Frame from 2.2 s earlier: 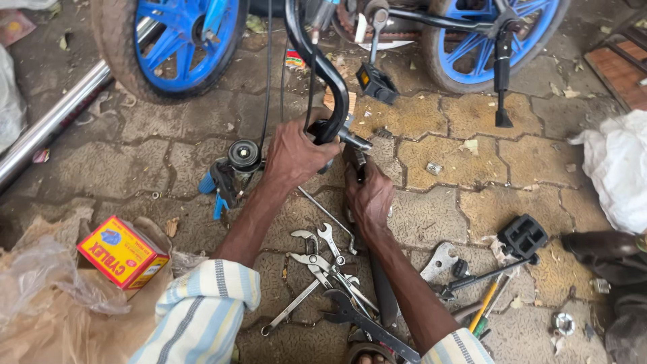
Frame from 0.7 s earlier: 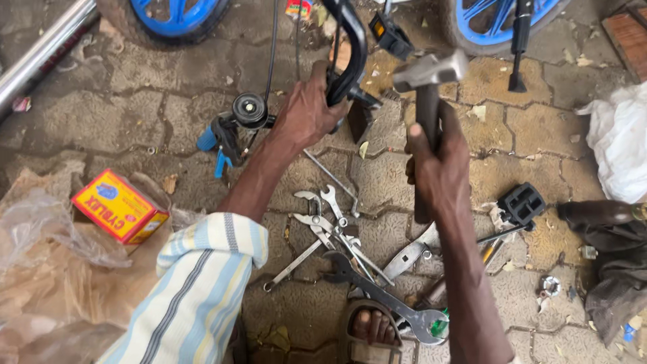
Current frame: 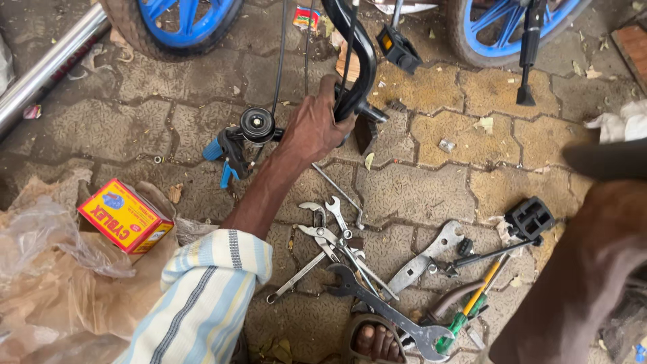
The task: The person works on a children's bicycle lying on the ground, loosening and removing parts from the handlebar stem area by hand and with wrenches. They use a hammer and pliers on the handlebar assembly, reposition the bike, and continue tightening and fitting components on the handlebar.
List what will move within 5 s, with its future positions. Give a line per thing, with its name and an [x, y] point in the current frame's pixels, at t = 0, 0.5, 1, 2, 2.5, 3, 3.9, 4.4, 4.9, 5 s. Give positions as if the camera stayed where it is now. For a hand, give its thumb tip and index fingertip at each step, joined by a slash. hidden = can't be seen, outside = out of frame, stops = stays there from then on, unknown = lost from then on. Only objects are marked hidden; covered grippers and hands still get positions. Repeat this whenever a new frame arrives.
black handlebar with blue grips: [347, 104] [320, 89] [312, 81] [280, 92] [294, 94] [311, 97] stops
hammer with dark handle: [612, 160] [444, 166] [411, 225] [400, 279] stops
dark rectangular metal block: [365, 133] [365, 133] [365, 133] [337, 152] [389, 170] stops
small rusty wedge nut: hidden hidden hidden hidden hidden [405, 136] [382, 139] stops
left hand: [346, 119]/[334, 84] [317, 116]/[300, 67] [338, 59]/[326, 88] [319, 69]/[305, 64] [322, 68]/[316, 84] [335, 86]/[311, 98] [338, 94]/[324, 94] [338, 94]/[321, 95] [338, 96]/[319, 98] [341, 100]/[322, 101]
right hand: [595, 127]/[634, 102] [431, 166]/[436, 160] [394, 215]/[402, 206] [342, 169]/[348, 116] [375, 236]/[367, 224] [397, 155]/[409, 140] [379, 152]/[395, 131] [378, 152]/[393, 132] [375, 152]/[387, 137] [375, 152]/[386, 137]

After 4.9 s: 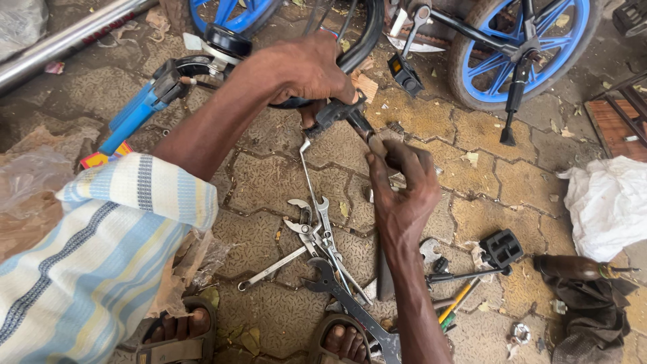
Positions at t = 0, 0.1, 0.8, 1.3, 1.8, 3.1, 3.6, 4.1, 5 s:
black handlebar with blue grips: [323, 99] [323, 99] [327, 119] [328, 119] [330, 117] [329, 121] [329, 125] [331, 124] [337, 123]
hammer with dark handle: [384, 253] [384, 253] [384, 253] [384, 253] [384, 253] [384, 253] [384, 253] [384, 253] [419, 193]
dark rectangular metal block: [384, 159] [384, 159] [384, 159] [384, 153] [352, 155] [351, 164] [348, 165] [350, 162] [344, 162]
small rusty wedge nut: [377, 146] [376, 146] [348, 221] [336, 215] stops
left hand: [345, 100]/[327, 100] [347, 104]/[330, 102] [340, 130]/[328, 124] [347, 125]/[327, 119] [350, 124]/[335, 121] [339, 127]/[325, 123] [335, 126]/[329, 125] [343, 116]/[330, 118] [344, 121]/[339, 117]
right hand: [370, 157]/[383, 145] [370, 158]/[382, 146] [345, 210]/[348, 208] [379, 171]/[407, 157] [354, 163]/[351, 155] [355, 174]/[349, 161] [350, 179]/[350, 159] [347, 177]/[348, 147] [401, 209]/[424, 189]

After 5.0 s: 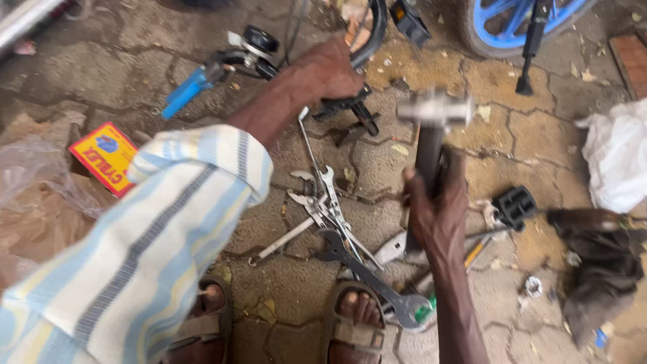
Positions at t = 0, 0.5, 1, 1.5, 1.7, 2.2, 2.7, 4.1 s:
black handlebar with blue grips: [337, 88] [338, 88] [337, 91] [339, 89] [338, 92] [330, 86] [333, 97] [341, 101]
hammer with dark handle: [429, 157] [414, 142] [411, 148] [394, 156] [408, 147] [389, 166] [404, 208] hidden
small rusty wedge nut: [344, 185] [344, 185] [344, 185] [344, 185] [344, 185] [344, 185] [344, 185] [379, 155]
left hand: [344, 84]/[338, 81] [353, 84]/[340, 88] [355, 91]/[340, 88] [350, 92]/[339, 92] [362, 90]/[346, 72] [347, 88]/[345, 78] [342, 93]/[328, 92] [357, 100]/[346, 87]
right hand: [409, 175]/[433, 152] [408, 166]/[431, 131] [403, 164]/[428, 131] [402, 167]/[421, 136] [406, 169]/[429, 132] [387, 181]/[404, 155] [397, 205]/[407, 196] [374, 168]/[387, 156]

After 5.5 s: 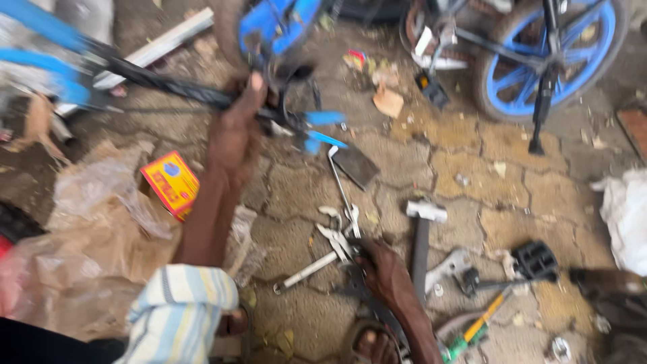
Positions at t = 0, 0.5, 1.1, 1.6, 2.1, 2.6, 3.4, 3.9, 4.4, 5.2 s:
black handlebar with blue grips: [258, 106] [304, 146] [303, 124] [380, 92] [482, 24] [428, 55] [354, 112] [360, 112] [386, 106] [430, 68]
long silver stem bolt: hidden [459, 232] [420, 246] [409, 201] [410, 158] [414, 141] hidden outside [378, 2] outside
small rusty wedge nut: [361, 253] [383, 245] stops
left hand: [256, 82]/[264, 74] [283, 137]/[310, 117] [310, 136]/[318, 109] [398, 117]/[381, 95] outside outside outside outside outside [378, 48]/[377, 50]
right hand: [361, 259]/[358, 241] [489, 218]/[496, 205] [398, 181]/[387, 167] [399, 134]/[408, 117] [516, 63]/[468, 59] [394, 102]/[390, 78] outside outside [380, 70]/[388, 9] [462, 37]/[449, 13]

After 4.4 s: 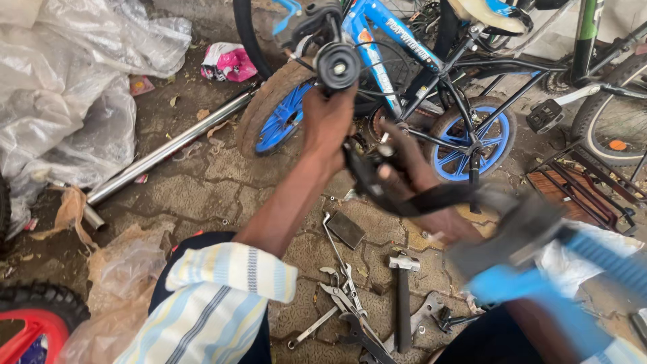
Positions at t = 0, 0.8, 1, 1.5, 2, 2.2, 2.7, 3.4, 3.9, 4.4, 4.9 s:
black handlebar with blue grips: [376, 187] [403, 162] [397, 168] [395, 186] [382, 197] [372, 193] [331, 188] [303, 171] [305, 159] [323, 158] [347, 136]
long silver stem bolt: [384, 154] [421, 137] [411, 152] [404, 174] [383, 175] [374, 167] [332, 155] [314, 152] [318, 134] [302, 106] [286, 80]
left hand: [356, 76]/[357, 94] [367, 149]/[365, 148] [370, 197]/[371, 202] [353, 189]/[361, 196] [341, 175]/[325, 179] [352, 164]/[348, 177] [301, 130]/[294, 140] [309, 113]/[286, 90] [298, 97]/[281, 92] [337, 138]/[309, 117] [337, 149]/[296, 110]
right hand: [374, 170]/[373, 128] [422, 146]/[411, 129] [410, 167]/[399, 143] [410, 183]/[396, 166] [393, 171]/[380, 167] [383, 165]/[369, 162] [342, 164]/[332, 146] [326, 158]/[310, 134] [336, 148]/[324, 134] [332, 152]/[332, 144] [359, 120]/[351, 111]

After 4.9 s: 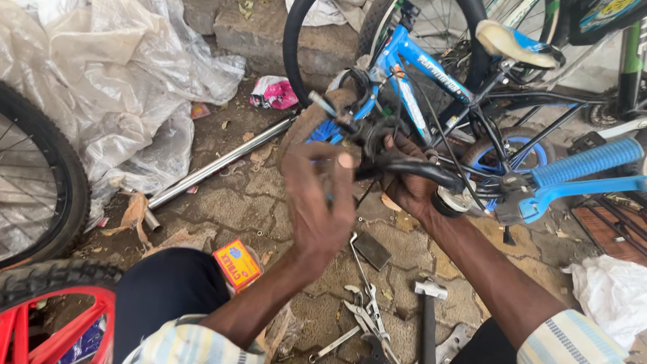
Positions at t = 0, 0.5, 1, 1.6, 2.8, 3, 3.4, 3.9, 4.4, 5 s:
black handlebar with blue grips: [376, 157] [364, 174] [370, 179] [354, 190] [298, 192] [311, 205] [337, 208] [338, 210] [340, 204] [337, 203]
long silver stem bolt: [323, 105] [308, 135] [320, 131] [382, 229] [315, 254] [332, 256] [362, 173] [377, 166] [377, 154] [376, 165]
small rusty wedge nut: [400, 311] [400, 311] [400, 311] hidden hidden hidden hidden [397, 306] [386, 267] [353, 153]
left hand: [362, 162]/[329, 129] [361, 146]/[371, 163] [375, 150]/[382, 160] [361, 214]/[361, 170] [317, 220]/[336, 210] [313, 219]/[333, 194] [373, 196]/[359, 172] [381, 184]/[362, 173] [382, 180]/[361, 170] [388, 186]/[365, 163]
right hand: [388, 142]/[380, 134] [381, 155]/[376, 154] [389, 155]/[383, 152] [371, 311]/[364, 295] [376, 232]/[375, 227] [387, 262]/[379, 255] [389, 305]/[388, 280] [397, 314]/[397, 294] [404, 225]/[395, 213] [384, 162]/[375, 141]

